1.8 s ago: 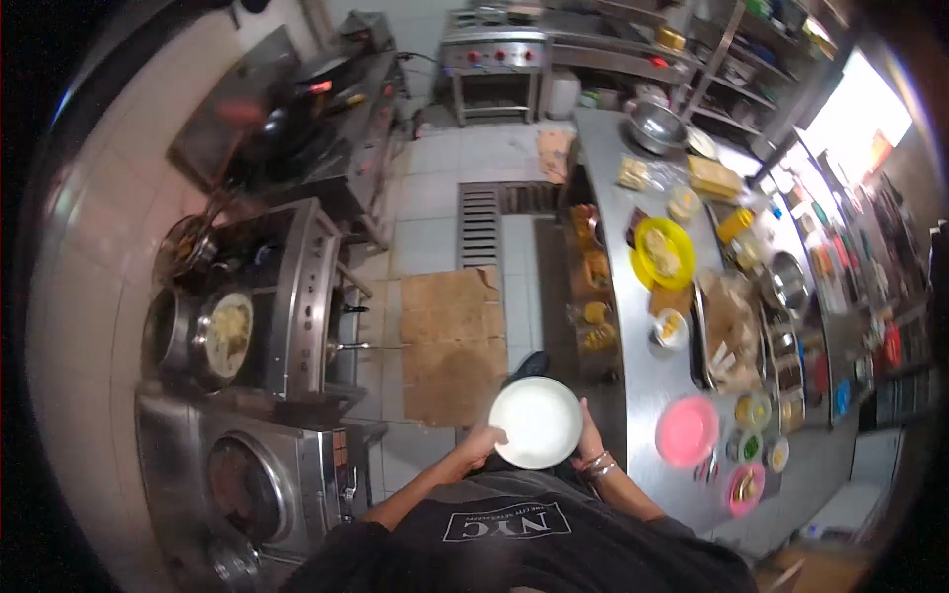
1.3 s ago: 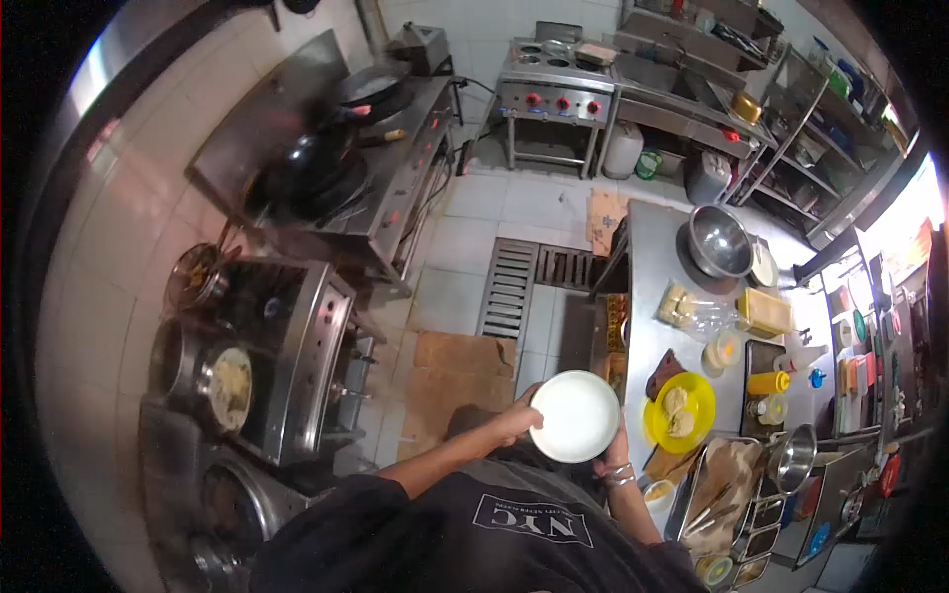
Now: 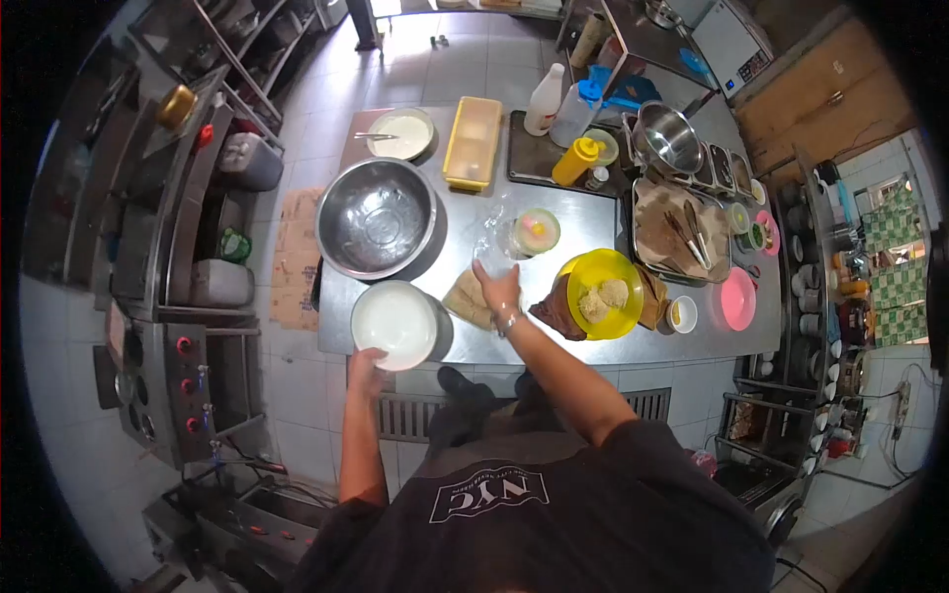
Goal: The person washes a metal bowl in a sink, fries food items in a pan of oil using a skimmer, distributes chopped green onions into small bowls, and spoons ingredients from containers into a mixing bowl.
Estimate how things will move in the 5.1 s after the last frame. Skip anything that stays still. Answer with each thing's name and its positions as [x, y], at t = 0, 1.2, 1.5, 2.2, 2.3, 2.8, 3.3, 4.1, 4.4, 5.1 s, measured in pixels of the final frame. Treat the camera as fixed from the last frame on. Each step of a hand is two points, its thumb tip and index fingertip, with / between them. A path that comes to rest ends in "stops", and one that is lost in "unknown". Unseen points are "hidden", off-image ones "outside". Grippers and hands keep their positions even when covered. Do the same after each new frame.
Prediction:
stack of white and green bowls: [394, 325] [487, 272] stops
clear plastic bag of food: [480, 282] [525, 202] stops
left hand: [382, 353]/[382, 337] [415, 298]/[417, 302] [358, 280]/[358, 285] [698, 462]/[700, 455] [717, 469]/[720, 464] [782, 453]/[774, 457] [829, 393]/[824, 395] [810, 327]/[802, 329] [797, 366]/[787, 378] [799, 353]/[789, 359]
right hand: [479, 267]/[509, 261] [643, 394]/[643, 397] [630, 412]/[626, 419] [659, 465]/[660, 469] [674, 476]/[675, 477] [797, 481]/[786, 466] [840, 415]/[832, 406] [868, 276]/[867, 276] [860, 278]/[859, 276] [862, 282]/[863, 282]

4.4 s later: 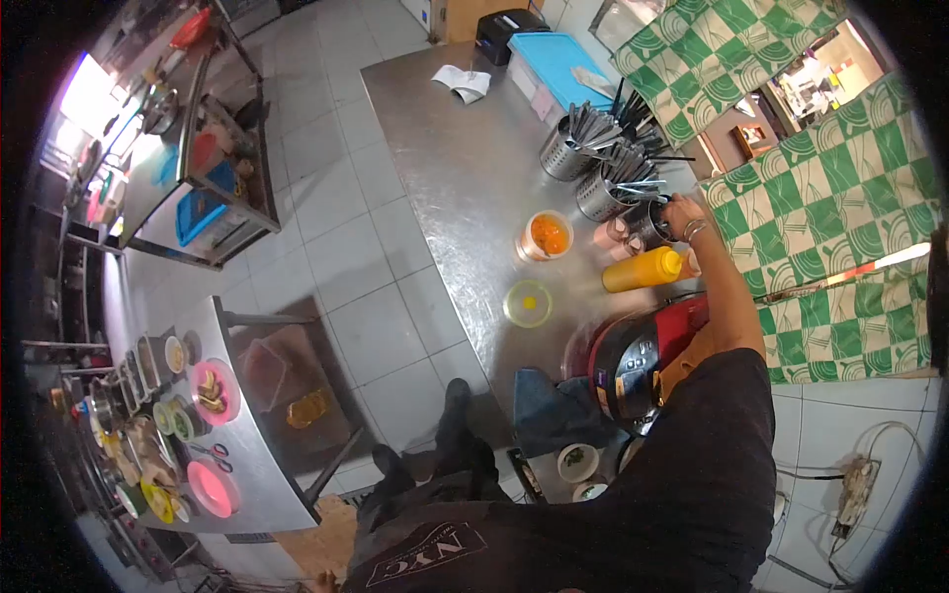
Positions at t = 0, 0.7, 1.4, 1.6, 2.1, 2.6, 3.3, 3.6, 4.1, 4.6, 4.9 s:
metal spoon: hidden hidden [278, 384] [220, 488] [178, 470] [159, 401] [114, 367] [111, 365] [150, 416] [120, 393] [136, 388]
second metal spoon: hidden hidden [272, 389] [215, 492] [176, 472] [157, 401] [113, 367] [110, 365] [148, 417] [207, 462] [202, 466]
sheet of cling film: hidden hidden hidden hidden [104, 418] [140, 374] [140, 363] [127, 376] stops
left hand: [325, 559]/[328, 563] [328, 542]/[329, 541] [250, 513]/[252, 504] [217, 512]/[193, 493] [161, 454]/[161, 451] [147, 403]/[147, 400] [112, 363]/[115, 367] [111, 365]/[113, 368] [137, 413]/[143, 406] [205, 481]/[202, 464] [202, 488]/[199, 473]
right hand: [673, 226]/[670, 220] [705, 213]/[710, 211] [285, 384]/[287, 378] [209, 479]/[213, 472] [117, 407]/[116, 398] [132, 353]/[133, 348] [135, 356]/[133, 353] [104, 360]/[102, 367] [133, 410]/[138, 408] [107, 381]/[109, 377] [130, 381]/[128, 377]

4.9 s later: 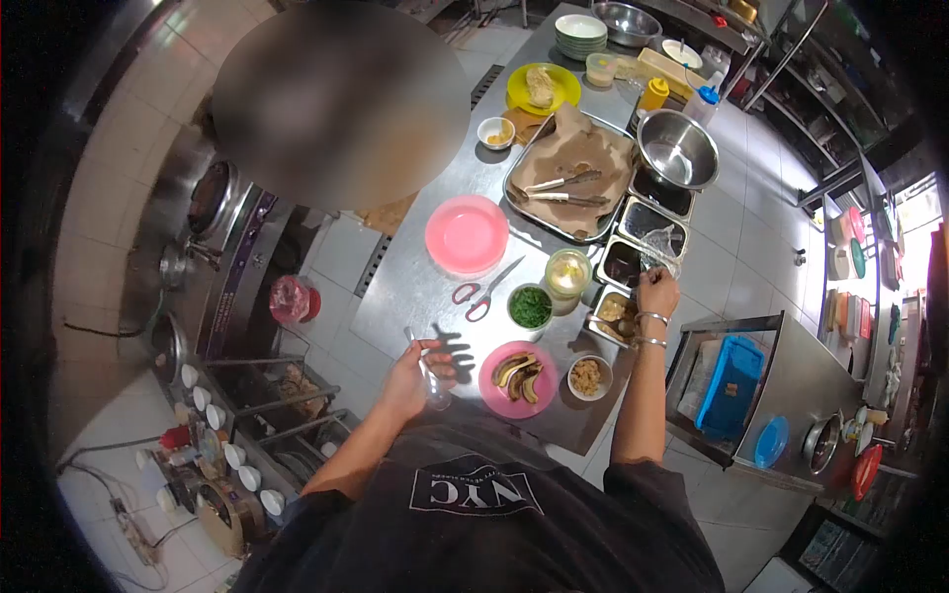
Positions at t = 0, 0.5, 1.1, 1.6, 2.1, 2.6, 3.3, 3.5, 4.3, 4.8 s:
second metal spoon: [429, 375] [398, 384] [352, 356] [234, 325] [276, 229] [316, 162] [266, 167] [262, 182] hidden hidden
clear plastic tub with green lid: [568, 274] [563, 272] [493, 239] [229, 289] [249, 236] [449, 175] hidden hidden hidden [465, 173]
wire skimmer with wooden handle: hidden hidden hidden [263, 44] [263, 44] [263, 44] [263, 44] [263, 44] [261, 27] [384, 19]
fried spring rolls: hidden hidden hidden hidden hidden hidden [249, 43] [249, 43] [245, 16] [305, 17]
left hand: [413, 340]/[435, 343] [389, 349]/[412, 355] [358, 332]/[383, 338] [225, 289]/[252, 286] [238, 224]/[267, 220] [324, 147]/[337, 154] [274, 151]/[284, 157] [265, 169]/[276, 175] [276, 150]/[284, 158] [289, 140]/[294, 149]
right hand: [646, 271]/[655, 268] [566, 281]/[544, 261] [485, 269]/[461, 212] [209, 305]/[205, 258] [234, 245]/[234, 206] [417, 158]/[448, 140] [314, 19]/[325, 8] [288, 13]/[299, 4] [266, 20]/[268, 23] [316, 36]/[320, 42]

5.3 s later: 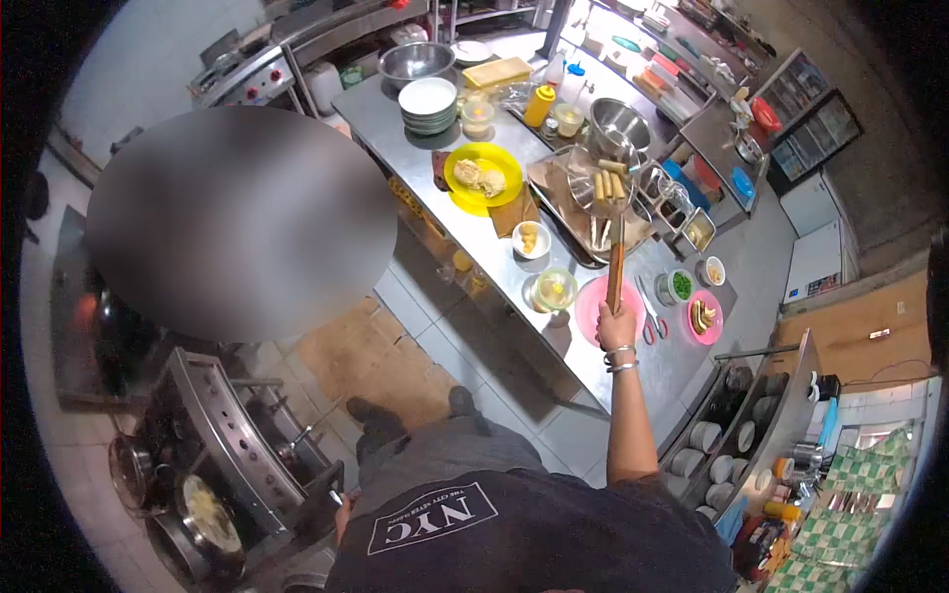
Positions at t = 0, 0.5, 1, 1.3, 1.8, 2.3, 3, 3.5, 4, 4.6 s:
second metal spoon: [338, 497] [364, 523] [429, 563] [459, 565] [442, 568] [451, 565] [437, 571] hidden hidden hidden
wire skimmer with wooden handle: [614, 219] [574, 170] [180, 446] [170, 471] [171, 474] [201, 494] [211, 510] [235, 522] [230, 529] [221, 511]
fried spring rolls: [609, 181] hidden hidden hidden hidden hidden hidden hidden hidden [554, 203]
left hand: [346, 488]/[354, 486] [365, 516]/[371, 512] [402, 556]/[414, 545] [436, 567]/[447, 552] [415, 568]/[431, 554] [426, 568]/[437, 552] [413, 573]/[422, 558] [276, 562]/[279, 546] [248, 550]/[246, 530] [247, 548]/[243, 530]
right hand: [599, 304]/[602, 310] [557, 284]/[565, 270] [234, 467]/[224, 454] [213, 487]/[211, 478] [213, 488]/[211, 480] [227, 511]/[228, 508] [233, 530]/[234, 529] [259, 552]/[261, 542] [440, 228]/[438, 221] [536, 214]/[540, 198]

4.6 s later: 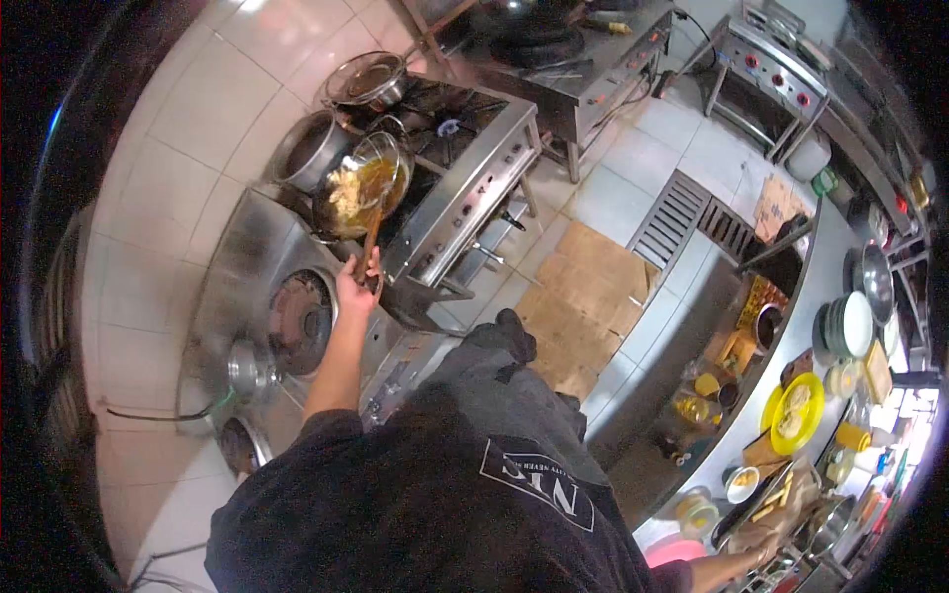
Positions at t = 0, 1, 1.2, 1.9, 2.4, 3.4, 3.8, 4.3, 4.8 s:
wire skimmer with wooden handle: [380, 200] [349, 188] [349, 184] [359, 165] [354, 182] [361, 179] [357, 187] stops
metal tongs with white grips: hidden [353, 184] [352, 191] [349, 175] [364, 171] [346, 204] [361, 173] [347, 181] [346, 171]
left hand: [352, 254]/[372, 246] [374, 231]/[389, 222] [377, 223]/[391, 215] [391, 198]/[400, 193] [385, 216]/[396, 212] stops
right hand: [766, 486]/[779, 485] [372, 168]/[365, 173] [369, 175]/[358, 176] [363, 169]/[350, 172] [378, 162]/[366, 162] [351, 190]/[356, 187] [368, 166]/[363, 168] [347, 180]/[345, 171] [356, 166]/[347, 165]

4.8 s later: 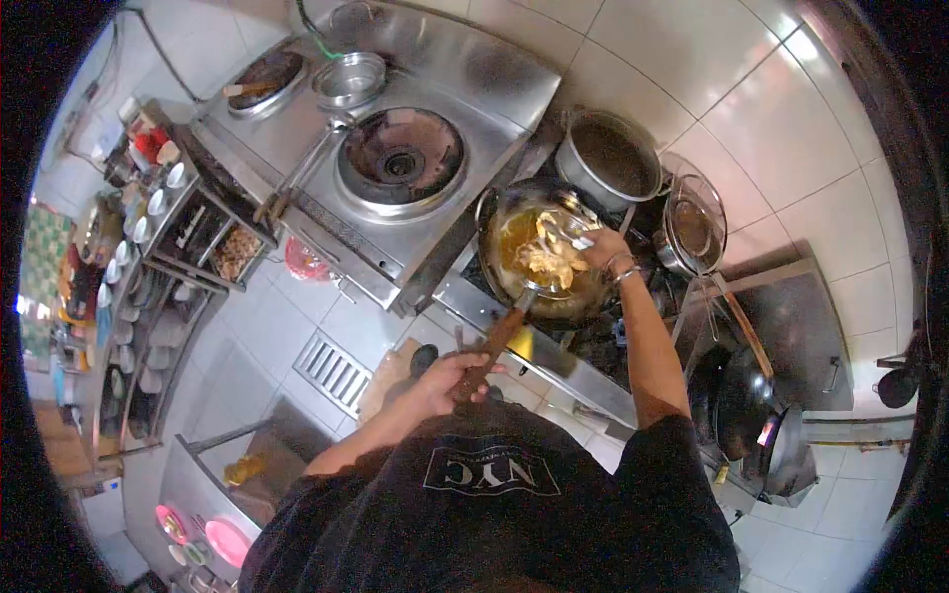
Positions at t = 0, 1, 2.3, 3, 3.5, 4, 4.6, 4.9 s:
second metal spoon: [460, 348] [455, 344] [454, 341] [453, 339] [455, 336] [450, 341] [450, 379] hidden
wire skimmer with wooden handle: [532, 291] [534, 283] [535, 279] [535, 280] [535, 280] [543, 279] stops
metal tongs with white grips: [571, 237] [595, 273] [581, 270] [595, 249] [557, 259] [579, 274] [705, 240] hidden
battered fried food pieces: [549, 256] [556, 250] [547, 247] [555, 248] [557, 247] [570, 247] [580, 249] [573, 244]
left hand: [484, 356]/[496, 357] [476, 348]/[489, 348] [475, 344]/[487, 344] [476, 344]/[487, 343] [475, 343]/[488, 346] [465, 345]/[483, 355] [462, 361]/[476, 369] [434, 376]/[448, 382]
right hand: [576, 254]/[580, 236] [603, 283]/[616, 276] [596, 287]/[599, 277] [603, 268]/[608, 259] [563, 277]/[576, 270] [584, 293]/[600, 284] [695, 247]/[710, 260] [689, 248]/[696, 250]

